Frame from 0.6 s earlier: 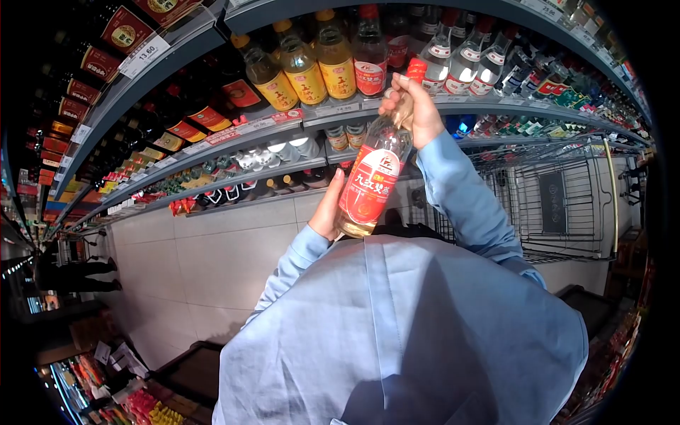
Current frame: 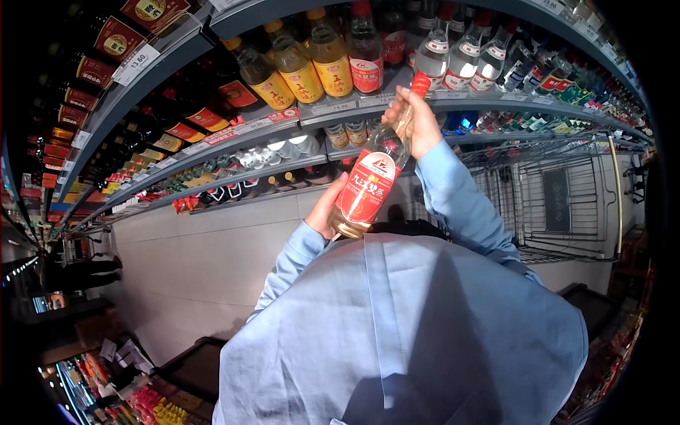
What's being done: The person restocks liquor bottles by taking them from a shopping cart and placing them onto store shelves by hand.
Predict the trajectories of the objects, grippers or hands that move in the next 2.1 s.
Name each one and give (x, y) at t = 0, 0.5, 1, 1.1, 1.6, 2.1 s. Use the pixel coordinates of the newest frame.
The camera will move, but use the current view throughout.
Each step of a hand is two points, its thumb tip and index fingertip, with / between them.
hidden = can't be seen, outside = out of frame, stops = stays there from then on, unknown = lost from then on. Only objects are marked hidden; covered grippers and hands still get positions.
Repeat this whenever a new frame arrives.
clear liquor bottle with red label and red cap: (376, 170) (378, 175) (379, 175) (380, 175) (396, 157) (449, 125)
left hand: (339, 173)/(366, 183) (342, 178)/(364, 185) (344, 177)/(366, 187) (342, 178)/(365, 188) (367, 186)/(384, 175) (398, 185)/(396, 129)
right hand: (403, 88)/(398, 95) (406, 97)/(401, 103) (409, 99)/(405, 103) (410, 98)/(406, 103) (433, 72)/(429, 75) (528, 60)/(517, 53)

